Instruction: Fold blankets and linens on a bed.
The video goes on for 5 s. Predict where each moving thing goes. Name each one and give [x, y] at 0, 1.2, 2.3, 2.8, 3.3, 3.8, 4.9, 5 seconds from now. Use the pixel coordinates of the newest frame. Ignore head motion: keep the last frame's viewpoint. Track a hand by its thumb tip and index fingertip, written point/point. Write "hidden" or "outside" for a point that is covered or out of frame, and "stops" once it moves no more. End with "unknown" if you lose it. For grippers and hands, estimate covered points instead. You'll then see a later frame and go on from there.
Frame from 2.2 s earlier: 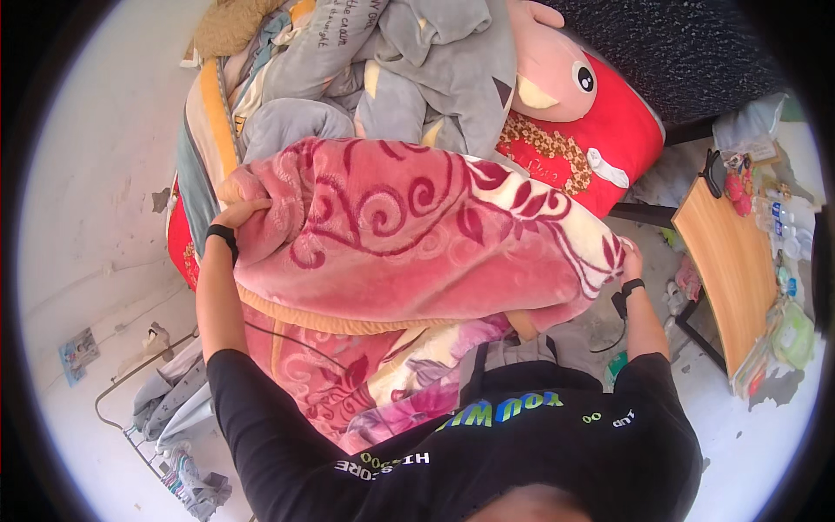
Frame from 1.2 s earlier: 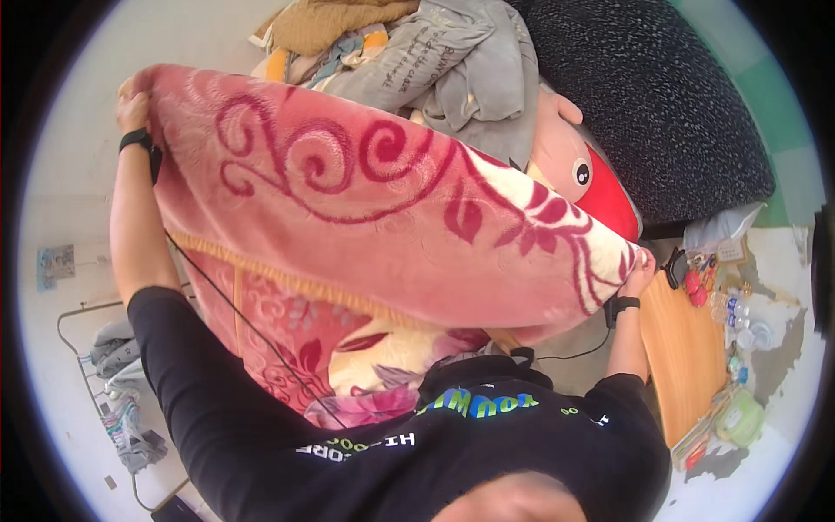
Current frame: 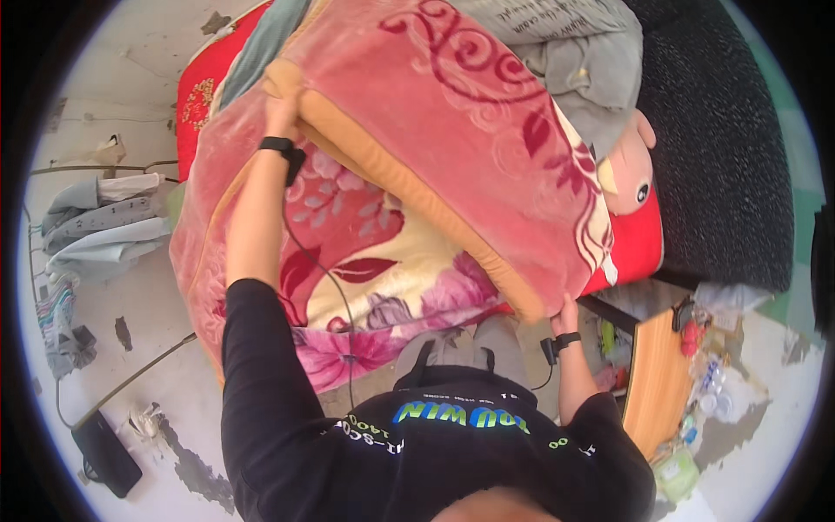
pink floral blanket: [398, 196] [360, 284] [321, 251] [285, 296] [258, 346] [259, 343] [365, 235] [365, 231]
left hand: [300, 86]/[292, 82] [365, 411]/[364, 401] [386, 387]/[382, 377] [345, 383]/[359, 371] [293, 379]/[285, 377] [278, 384]/[273, 377] [420, 343]/[418, 333] [421, 345]/[420, 338]
right hand: [562, 291]/[557, 283] [468, 329]/[463, 320] [475, 334]/[475, 335] [340, 382]/[344, 382] [326, 407]/[325, 403] [341, 417]/[342, 414] [464, 371]/[470, 363] [467, 370]/[476, 360]

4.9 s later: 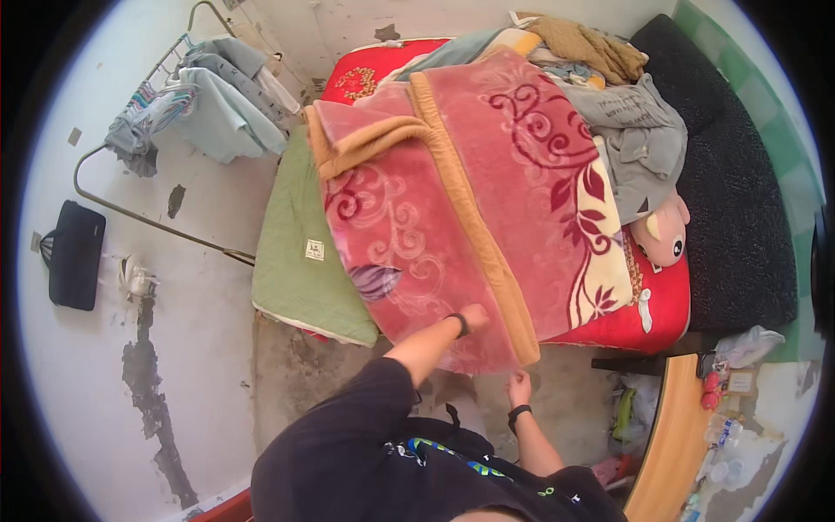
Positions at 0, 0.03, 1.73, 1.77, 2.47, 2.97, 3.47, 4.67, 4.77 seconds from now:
pink floral blanket: [476, 209] [477, 207] [485, 136] [492, 133] [530, 171] [484, 179] [457, 177] [398, 242] [392, 230]
left hand: [484, 318]/[483, 311] [483, 321]/[482, 318] [438, 44]/[429, 37] [457, 45]/[448, 37] [520, 111]/[516, 95] [393, 194]/[393, 203] [407, 245]/[412, 239] [272, 285]/[278, 284] [303, 295]/[307, 298]
right hand: [507, 371]/[513, 368] [510, 371]/[519, 367] [594, 313]/[601, 304] [601, 307]/[607, 299] [621, 275]/[630, 267] [597, 286]/[603, 278] [561, 282]/[570, 274] [477, 348]/[475, 341] [461, 338]/[460, 335]

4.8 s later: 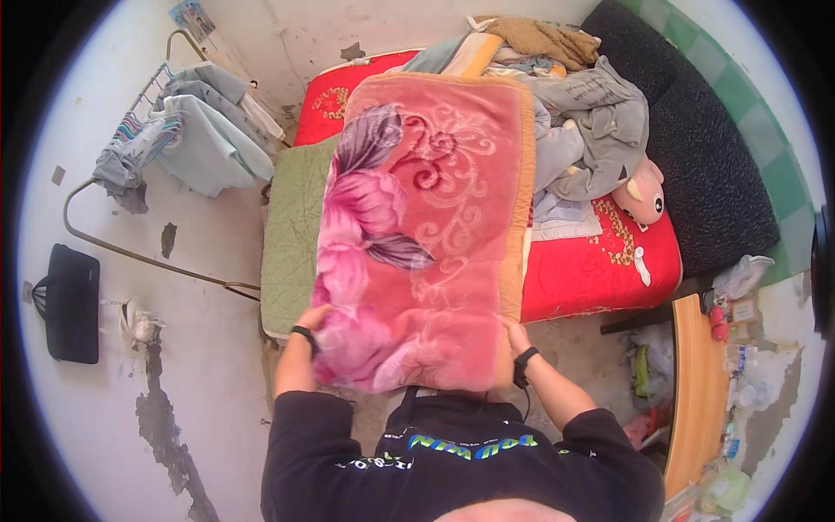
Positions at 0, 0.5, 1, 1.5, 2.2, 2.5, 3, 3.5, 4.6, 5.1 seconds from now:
pink floral blanket: [424, 228] [427, 194] [420, 186] [440, 188] [438, 184] [425, 193] [438, 195] [438, 185] [427, 187] [439, 208]
left hand: [338, 304]/[340, 307] [289, 325]/[283, 327] [401, 290]/[424, 294] [418, 338]/[429, 329] [444, 350]/[442, 349] [443, 353]/[440, 354] [429, 336]/[432, 337] [426, 333]/[428, 334] [423, 332]/[430, 329] [450, 328]/[452, 325]
right hand: [504, 317]/[500, 316] [499, 207]/[482, 204] [470, 197]/[457, 204] [528, 143]/[523, 151] [453, 94]/[461, 95] [455, 104]/[460, 105] [450, 155]/[446, 142] [461, 100]/[467, 91] [477, 96]/[472, 88] [494, 132]/[491, 114]

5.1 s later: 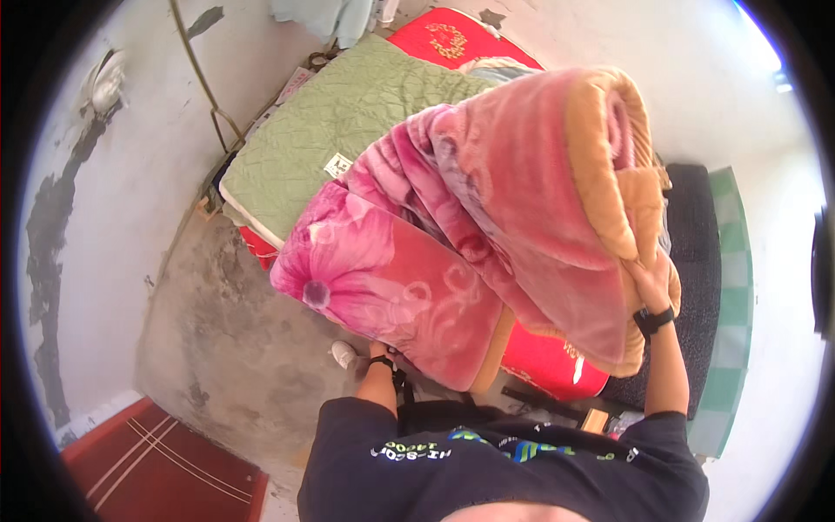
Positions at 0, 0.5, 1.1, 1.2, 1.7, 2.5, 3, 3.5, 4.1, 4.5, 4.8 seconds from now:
pink floral blanket: [483, 235] [455, 234] [468, 240] [462, 228] [457, 154] [444, 197] [407, 220] [427, 220] [388, 199] [379, 121] [379, 121]
left hand: [384, 330]/[385, 326] [382, 327]/[380, 320] [432, 351]/[403, 323] [432, 356]/[395, 323] [406, 309]/[361, 282] [301, 303]/[301, 302] [309, 393]/[301, 382] [330, 380]/[325, 369] [343, 288]/[326, 260] [331, 266]/[322, 243] [302, 303]/[288, 284]
right hand: [624, 255]/[630, 236] [605, 242]/[607, 226] [634, 253]/[631, 228] [641, 246]/[639, 221] [656, 135]/[651, 119] [529, 196]/[532, 173] [532, 215]/[534, 184] [589, 219]/[584, 211] [498, 279]/[494, 269] [494, 379]/[489, 379] [496, 353]/[492, 350]

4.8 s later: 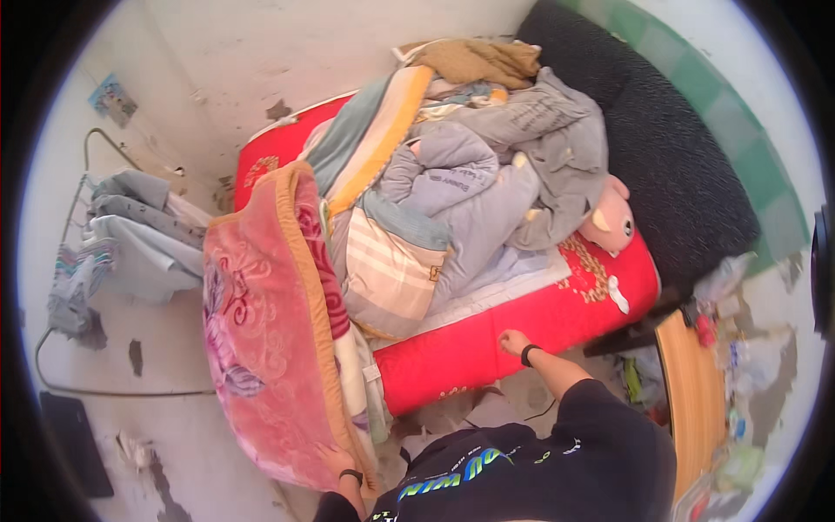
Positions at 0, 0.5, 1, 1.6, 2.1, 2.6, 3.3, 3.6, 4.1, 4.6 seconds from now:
tan and white fleece blanket: [476, 61] [476, 61] [476, 61] [476, 61] [476, 61] [476, 46] [497, 50] [498, 107] [484, 203] [493, 189]
left hand: [332, 445]/[316, 441] [340, 428]/[349, 436] [407, 264]/[413, 272] [394, 200]/[402, 207] [409, 348]/[410, 354] [390, 298]/[391, 305] [357, 327]/[360, 324] [343, 300]/[345, 297] [464, 284]/[447, 275] [252, 366]/[247, 341]
right hand: [506, 342]/[503, 342] [467, 259]/[466, 258] [423, 333]/[415, 333] [467, 187]/[461, 193] [479, 89]/[474, 93] [462, 88]/[462, 91] [476, 126]/[474, 126] [489, 232]/[486, 228] [535, 355]/[542, 349] [599, 308]/[597, 312]

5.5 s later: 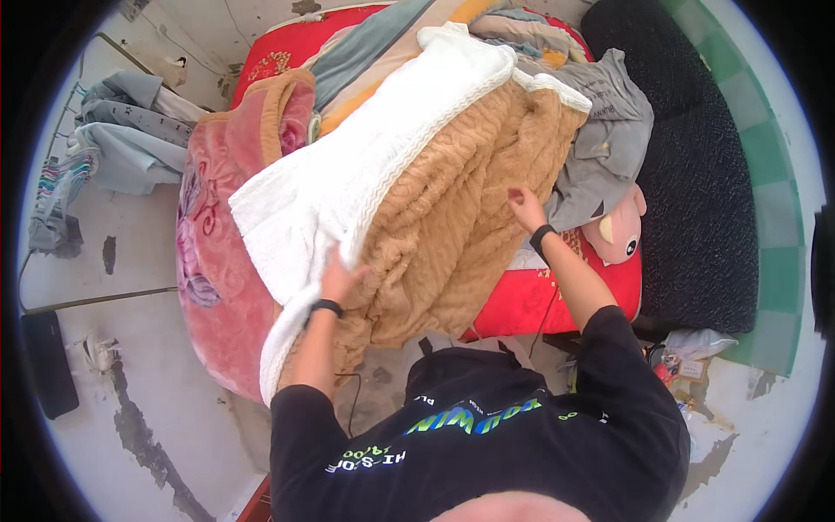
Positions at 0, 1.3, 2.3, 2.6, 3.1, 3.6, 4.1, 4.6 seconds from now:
tan and white fleece blanket: [417, 209] [480, 190] [510, 207] [508, 215] [458, 230] [460, 246] [426, 270] [414, 279]
left hand: [364, 271]/[341, 255] [528, 314]/[522, 298] unknown
right hand: [508, 200]/[510, 191] [554, 255]/[559, 245] [734, 179]/[726, 156] [636, 228]/[631, 208] [598, 256]/[594, 233] [582, 235]/[586, 228] [512, 350]/[510, 333] [449, 318]/[450, 310]

